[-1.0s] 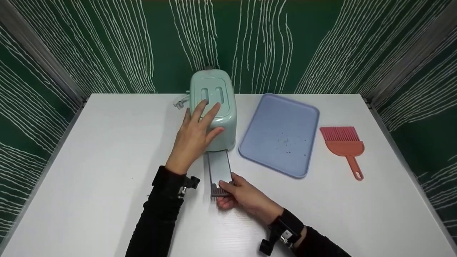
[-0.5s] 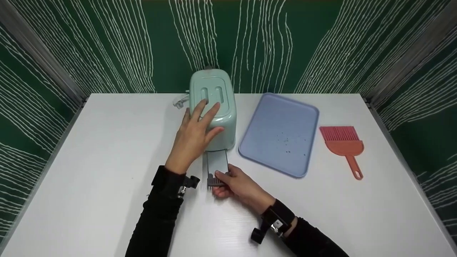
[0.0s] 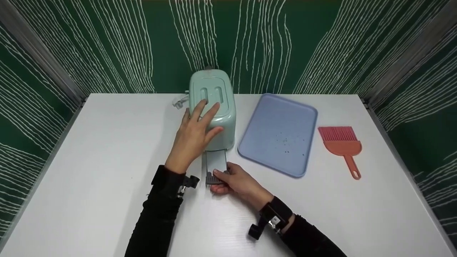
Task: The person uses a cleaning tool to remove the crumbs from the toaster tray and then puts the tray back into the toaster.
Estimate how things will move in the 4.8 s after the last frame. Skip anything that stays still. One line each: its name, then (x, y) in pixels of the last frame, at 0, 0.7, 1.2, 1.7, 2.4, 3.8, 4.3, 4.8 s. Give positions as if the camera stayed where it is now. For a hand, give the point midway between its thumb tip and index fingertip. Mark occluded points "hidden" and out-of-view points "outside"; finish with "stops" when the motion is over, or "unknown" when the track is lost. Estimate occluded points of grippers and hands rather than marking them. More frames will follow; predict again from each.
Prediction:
gray metal crumb tray: (216, 166) (216, 162) (215, 158) (215, 155) stops
right hand: (224, 171) (223, 166) (223, 161) (222, 157) stops

